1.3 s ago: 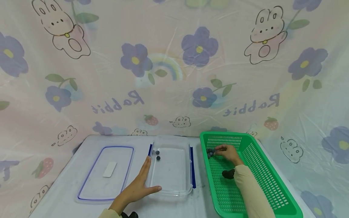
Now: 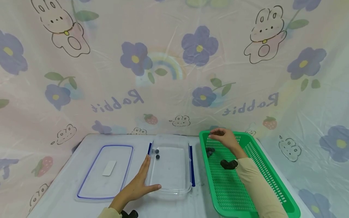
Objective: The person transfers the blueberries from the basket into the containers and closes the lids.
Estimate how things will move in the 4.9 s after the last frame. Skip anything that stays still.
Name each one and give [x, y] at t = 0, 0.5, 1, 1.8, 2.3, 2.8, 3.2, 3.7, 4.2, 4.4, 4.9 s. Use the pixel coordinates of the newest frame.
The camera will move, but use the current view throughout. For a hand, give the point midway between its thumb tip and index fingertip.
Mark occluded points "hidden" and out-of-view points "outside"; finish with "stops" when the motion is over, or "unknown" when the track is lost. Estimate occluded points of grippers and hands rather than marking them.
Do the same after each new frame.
blueberry: [209, 135] [200, 134] [181, 135] [159, 148] [160, 151] [161, 151] [160, 152] stops
right hand: [212, 136] [202, 134] [184, 136] [161, 149] [161, 153] [162, 152] [162, 153] [162, 154] [162, 155] [162, 153] [161, 145]

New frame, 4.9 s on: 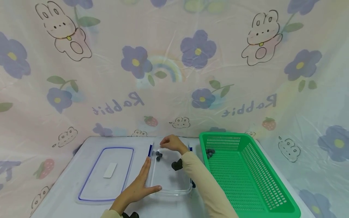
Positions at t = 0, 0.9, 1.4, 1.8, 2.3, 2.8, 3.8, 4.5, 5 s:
right hand: [162, 147] [175, 144] [194, 139] [211, 135] [218, 142] [217, 149] [216, 152] stops

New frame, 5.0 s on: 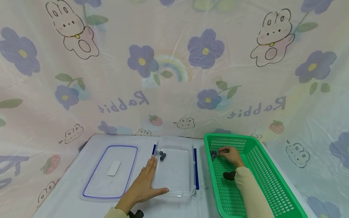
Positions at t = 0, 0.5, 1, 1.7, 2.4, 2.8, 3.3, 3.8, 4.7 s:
blueberry: [218, 153] [220, 148] [221, 145] [220, 141] [214, 137] [206, 135] [190, 135] [178, 139] [166, 146]
right hand: [221, 154] [222, 149] [223, 145] [222, 141] [218, 137] [208, 136] [192, 136] [180, 140] [167, 146]

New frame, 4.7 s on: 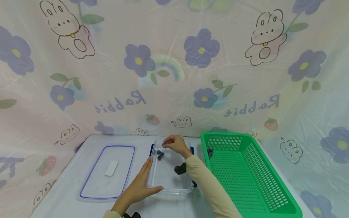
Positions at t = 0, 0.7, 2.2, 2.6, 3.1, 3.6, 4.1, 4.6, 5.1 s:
blueberry: [164, 145] [162, 147] [166, 151] stops
right hand: [165, 145] [163, 148] [167, 152] [166, 148] [165, 146] [170, 145] [189, 136] [212, 133] [215, 143]

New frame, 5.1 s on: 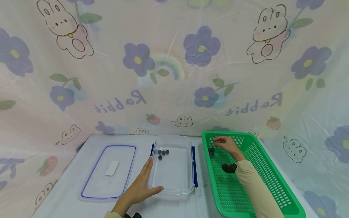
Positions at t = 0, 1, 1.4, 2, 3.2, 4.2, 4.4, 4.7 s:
blueberry: [213, 152] [213, 152] [212, 152] [213, 152] [216, 146] [206, 138] [199, 137] [187, 139]
right hand: [216, 143] [215, 153] [214, 155] [215, 155] [218, 147] [209, 139] [201, 139] [189, 140]

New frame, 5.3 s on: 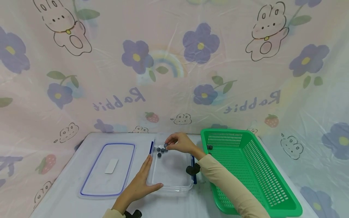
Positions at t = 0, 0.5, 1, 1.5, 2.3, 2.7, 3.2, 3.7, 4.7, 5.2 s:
blueberry: [166, 145] [165, 147] [165, 152] [166, 154] stops
right hand: [167, 147] [166, 148] [167, 153] [167, 156] [168, 156] [167, 153] [168, 147] [176, 144] [215, 138] [214, 150]

